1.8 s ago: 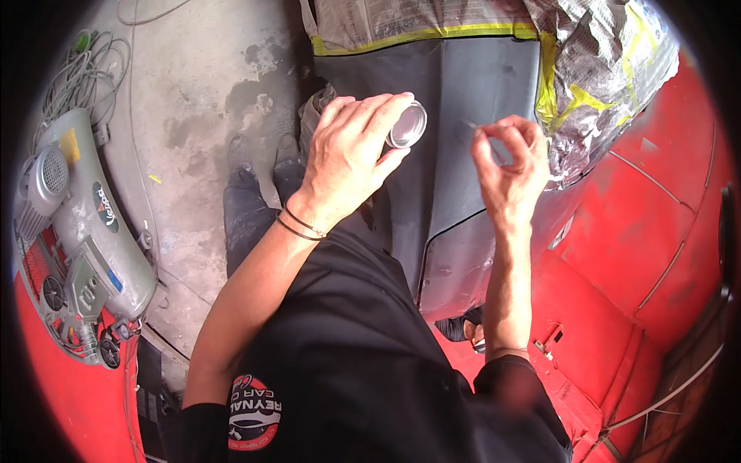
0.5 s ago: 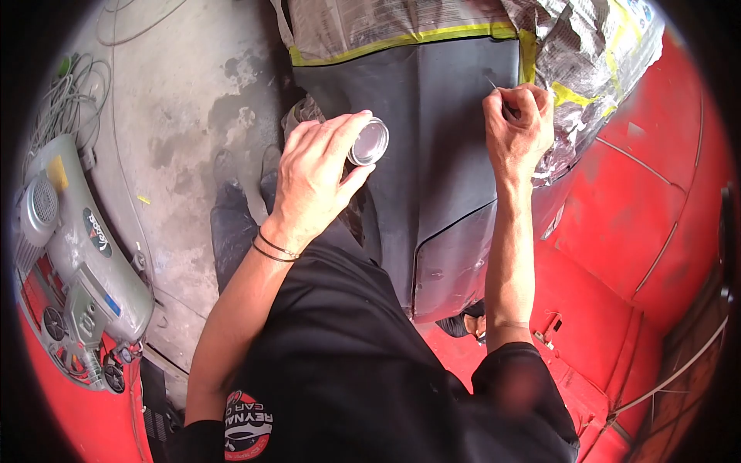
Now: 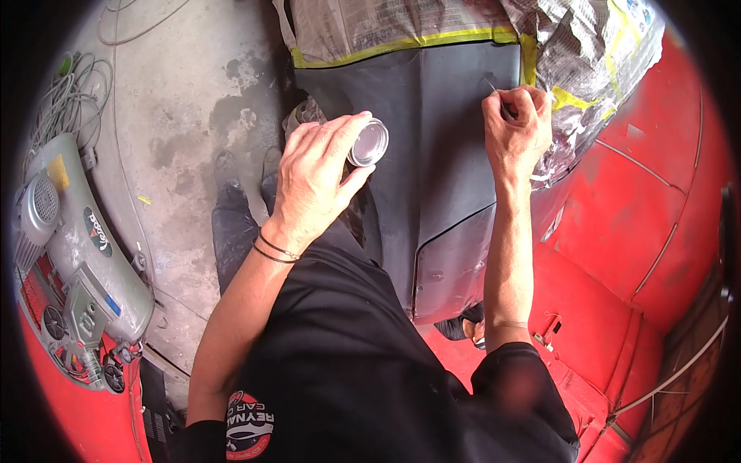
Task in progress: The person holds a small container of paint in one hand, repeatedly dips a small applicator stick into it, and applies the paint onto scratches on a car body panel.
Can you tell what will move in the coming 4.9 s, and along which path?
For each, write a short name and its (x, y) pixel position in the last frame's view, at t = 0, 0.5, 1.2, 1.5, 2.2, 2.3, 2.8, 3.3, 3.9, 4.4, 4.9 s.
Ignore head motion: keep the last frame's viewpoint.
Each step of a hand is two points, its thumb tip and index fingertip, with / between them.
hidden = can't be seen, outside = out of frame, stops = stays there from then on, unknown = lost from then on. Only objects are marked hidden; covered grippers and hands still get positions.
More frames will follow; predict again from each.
small round paint container: (368, 142) (366, 140) (385, 124) (388, 127) (387, 131) (385, 132) (375, 133) (375, 133) (370, 133) (369, 134) (380, 161)
thin applicator stick: (496, 90) (496, 91) (409, 148) (399, 146) (489, 107) (497, 96) (497, 92) (495, 89) (496, 91) (498, 89) (494, 199)
left hand: (366, 167)/(369, 116) (365, 166)/(368, 112) (379, 149)/(389, 98) (380, 149)/(395, 100) (383, 155)/(391, 104) (381, 156)/(390, 106) (373, 159)/(380, 105) (370, 158)/(377, 105) (368, 160)/(373, 106) (367, 161)/(372, 107) (376, 183)/(390, 134)
right hand: (494, 97)/(502, 98) (494, 98)/(503, 99) (422, 156)/(428, 147) (407, 155)/(413, 147) (492, 117)/(497, 112) (497, 104)/(503, 101) (495, 97)/(503, 97) (493, 95)/(503, 97) (495, 97)/(503, 99) (497, 95)/(505, 96) (495, 205)/(499, 204)

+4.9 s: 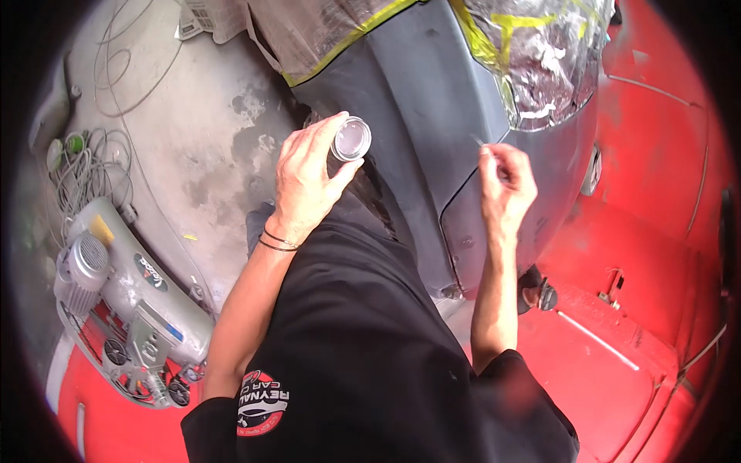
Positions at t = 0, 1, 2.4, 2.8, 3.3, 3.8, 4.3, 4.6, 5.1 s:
small round paint container: (351, 139) (404, 166) (377, 151) (407, 142) (410, 133) (403, 125) (376, 109) (364, 82) (377, 76)
thin applicator stick: (480, 144) (432, 187) hidden (462, 152) (427, 151) (429, 142) (420, 112) (412, 67) (426, 72)
left hand: (357, 159)/(348, 114) (401, 185)/(409, 141) (374, 175)/(379, 121) (402, 164)/(414, 117) (402, 154)/(421, 110) (398, 146)/(408, 101) (384, 133)/(369, 85) (378, 104)/(353, 61) (388, 98)/(362, 54)
right hand: (483, 150)/(488, 147) (437, 198)/(442, 186) (444, 127)/(454, 114) (467, 160)/(472, 157) (434, 158)/(440, 151) (434, 150)/(440, 146) (426, 118)/(432, 116) (413, 73)/(420, 73) (426, 74)/(433, 75)

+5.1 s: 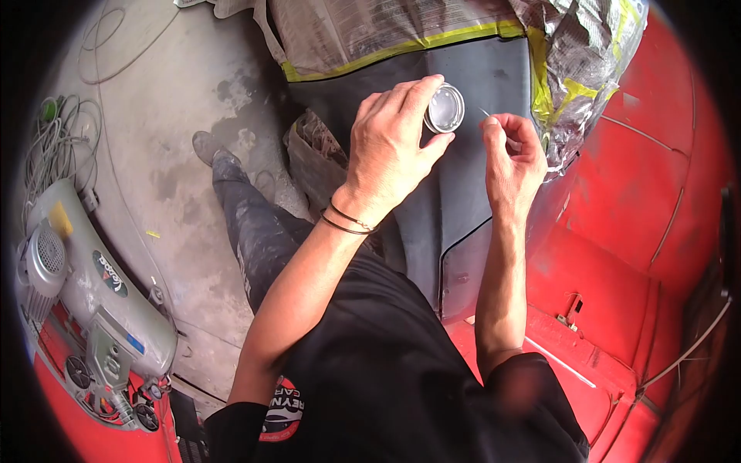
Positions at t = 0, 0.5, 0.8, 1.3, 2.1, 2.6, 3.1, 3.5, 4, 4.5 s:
small round paint container: (443, 109) (420, 93) (391, 101) (389, 100) (390, 100) (390, 98) (390, 97) (393, 98) (413, 107) (413, 108)
thin applicator stick: (487, 116) (481, 89) (476, 82) (472, 79) (472, 79) (472, 80) (473, 80) (473, 90) (429, 128) (451, 126)
left hand: (444, 136)/(438, 80) (426, 121)/(414, 65) (399, 127)/(384, 74) stops
right hand: (489, 120)/(492, 120) (482, 92)/(485, 94) (477, 86)/(482, 89) (473, 83)/(480, 87) (474, 86)/(480, 88) (474, 86)/(479, 88) (474, 85)/(480, 89) (478, 96)/(481, 100) (438, 131)/(445, 133) (461, 132)/(463, 135)

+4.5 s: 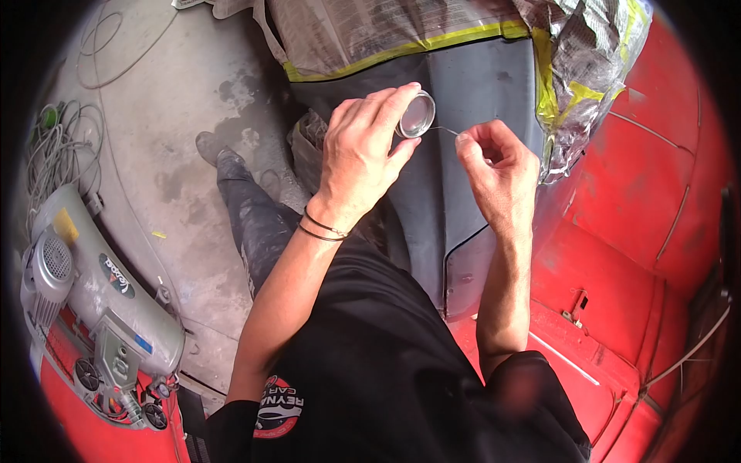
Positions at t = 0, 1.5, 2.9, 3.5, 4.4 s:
small round paint container: (415, 115) (416, 132) (397, 120) (399, 119) hidden
thin applicator stick: (454, 132) (482, 126) (463, 72) (465, 78) (459, 79)
left hand: (411, 140)/(419, 87) (417, 157)/(418, 105) (401, 146)/(396, 92) (401, 147)/(397, 93) unknown
right hand: (464, 138)/(466, 140) (482, 131)/(486, 132) (465, 77)/(470, 78) (466, 82)/(472, 84) (460, 85)/(467, 87)

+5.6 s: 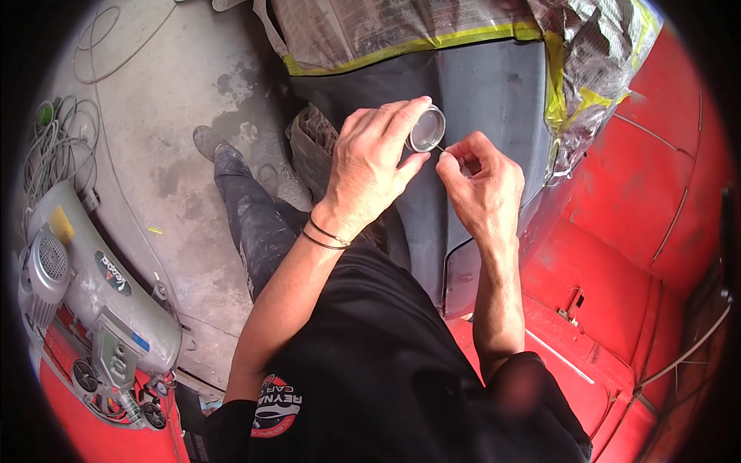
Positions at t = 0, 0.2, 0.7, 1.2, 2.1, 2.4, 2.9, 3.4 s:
small round paint container: (425, 128) (425, 128) (424, 132) (426, 129) (413, 126) (411, 128) stops
thin applicator stick: (442, 149) (451, 149) (485, 134) (458, 140) (512, 126) (470, 130) (467, 122) (466, 120)
left hand: (419, 153)/(429, 99) (419, 153)/(429, 99) (421, 157)/(428, 106) (423, 156)/(429, 103) (414, 153)/(416, 99) (413, 154)/(413, 101) (410, 155)/(409, 101) (407, 155)/(406, 100)
right hand: (449, 157)/(455, 155) (458, 159)/(463, 158) (483, 140)/(486, 144) (463, 143)/(462, 152) (506, 133)/(496, 135) (470, 136)/(470, 143) (464, 126)/(470, 136) (465, 124)/(471, 133)

